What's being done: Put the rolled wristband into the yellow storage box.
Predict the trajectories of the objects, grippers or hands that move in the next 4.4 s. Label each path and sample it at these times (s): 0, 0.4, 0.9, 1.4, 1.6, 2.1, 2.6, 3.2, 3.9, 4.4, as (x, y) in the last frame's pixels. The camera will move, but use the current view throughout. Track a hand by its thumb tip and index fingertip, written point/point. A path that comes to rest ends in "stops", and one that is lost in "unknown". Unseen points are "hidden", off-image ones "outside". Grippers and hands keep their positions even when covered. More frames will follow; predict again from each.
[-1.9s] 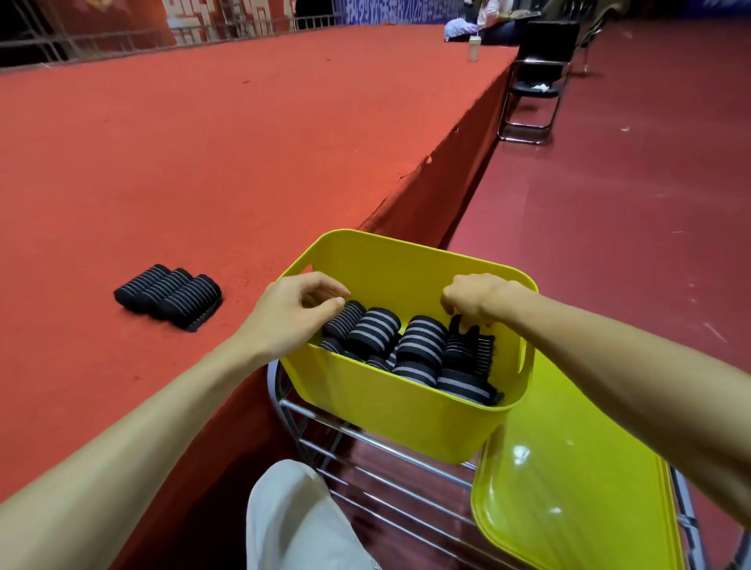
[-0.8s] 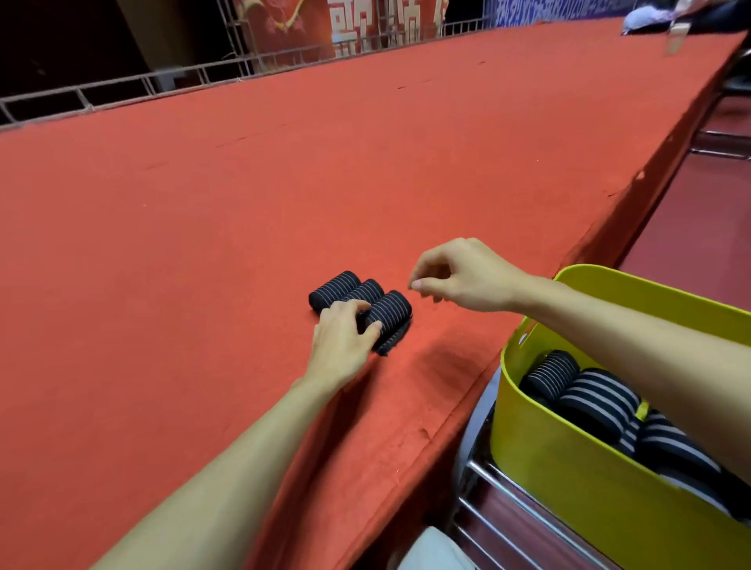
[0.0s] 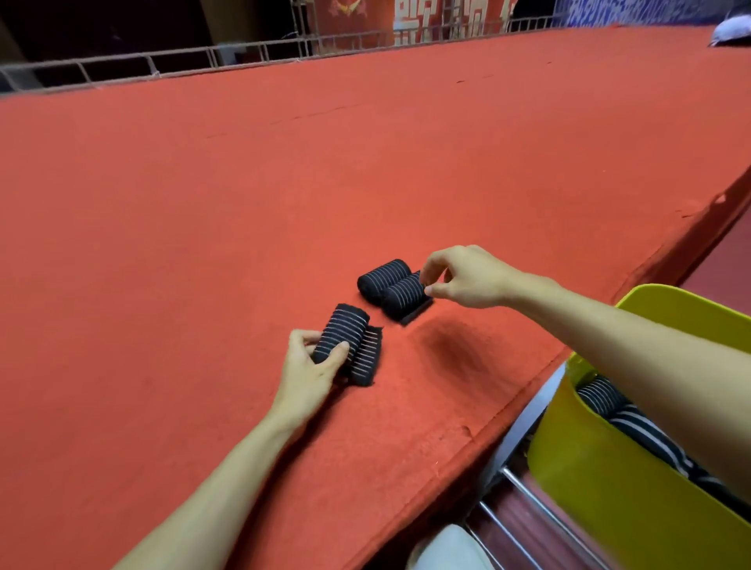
black striped rolled wristband: (341, 334) (336, 334) (329, 311) (608, 311) (683, 331) (666, 339) (694, 337) outside (716, 455) (739, 469)
black striped rolled wristband: (405, 295) (408, 304) (435, 285) (750, 337) outside (610, 389) (623, 394) stops
left hand: (344, 344)/(326, 339) (342, 342)/(319, 339) (339, 321)/(308, 311) (610, 328)/(562, 304) (677, 348)/(631, 315) (658, 360)/(627, 323) (686, 352)/(644, 320) outside (666, 377)/(693, 379) (528, 358)/(546, 350)
right hand: (427, 288)/(422, 283) (424, 301)/(412, 281) (438, 304)/(433, 259) outside/(745, 306) outside (620, 387)/(615, 360) (720, 274)/(665, 297) outside (734, 447)/(721, 411) (607, 308)/(611, 315)

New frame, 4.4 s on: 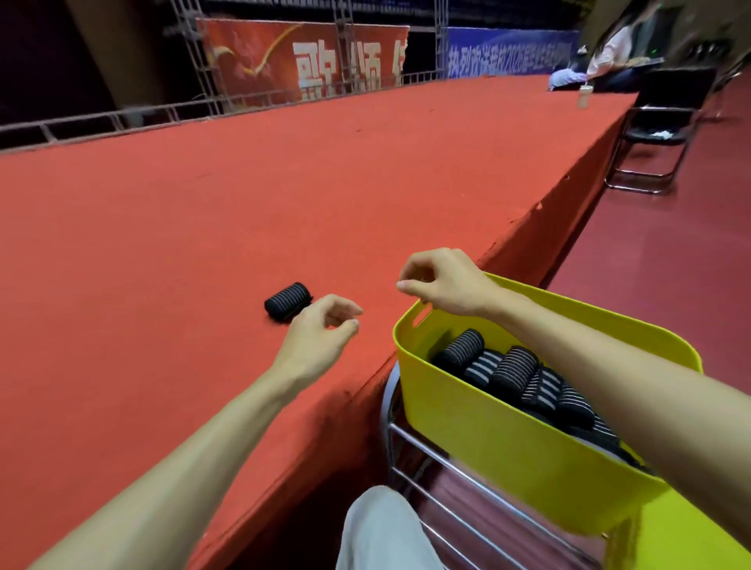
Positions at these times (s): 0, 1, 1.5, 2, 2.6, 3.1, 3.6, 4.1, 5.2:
black striped rolled wristband: (287, 301) (283, 300) (307, 281) (501, 315) (460, 373) (471, 376) hidden hidden hidden
yellow plastic box lid: (686, 541) (686, 541) (686, 541) (686, 541) (686, 541) (686, 541) (686, 541) (686, 541) outside
left hand: (355, 322)/(363, 315) (288, 312)/(275, 297) (312, 305)/(287, 278) (493, 347)/(473, 308) (457, 339)/(465, 343) (451, 349)/(460, 351) (519, 466)/(537, 480) outside/(597, 559) outside
right hand: (397, 283)/(402, 287) (318, 283)/(316, 285) (324, 270)/(316, 263) (502, 305)/(487, 291) (453, 378)/(445, 358) (471, 344)/(470, 340) (634, 457)/(633, 465) outside outside

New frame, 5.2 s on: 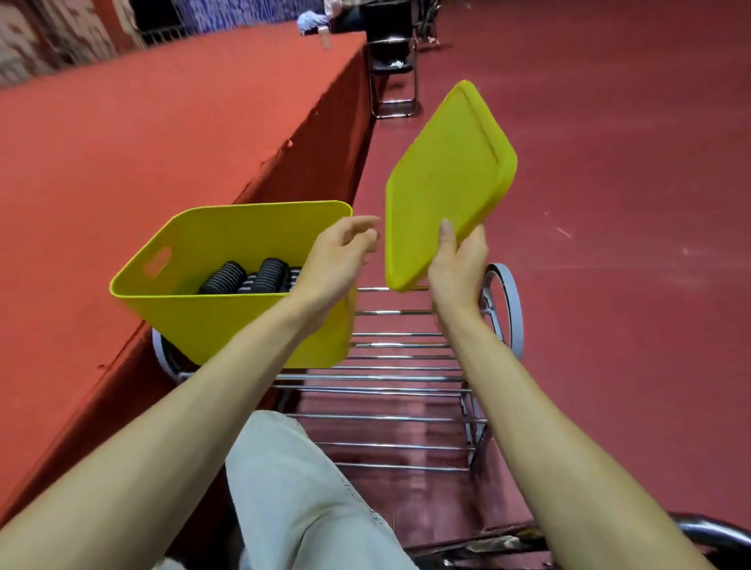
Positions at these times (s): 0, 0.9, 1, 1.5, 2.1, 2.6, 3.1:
yellow plastic box lid: (446, 182) (255, 222) (246, 233) (261, 244) (252, 238) (258, 245) (254, 247)
left hand: (370, 231)/(380, 219) (245, 259)/(235, 266) (213, 267)/(221, 283) (123, 277)/(114, 279) (104, 270)/(108, 271) (121, 283)/(125, 273) (117, 273)/(118, 266)
right hand: (447, 224)/(449, 217) (327, 222)/(328, 213) (331, 229)/(322, 214) (337, 231)/(333, 224) (338, 230)/(338, 214) (339, 237)/(342, 227) (336, 238)/(346, 226)

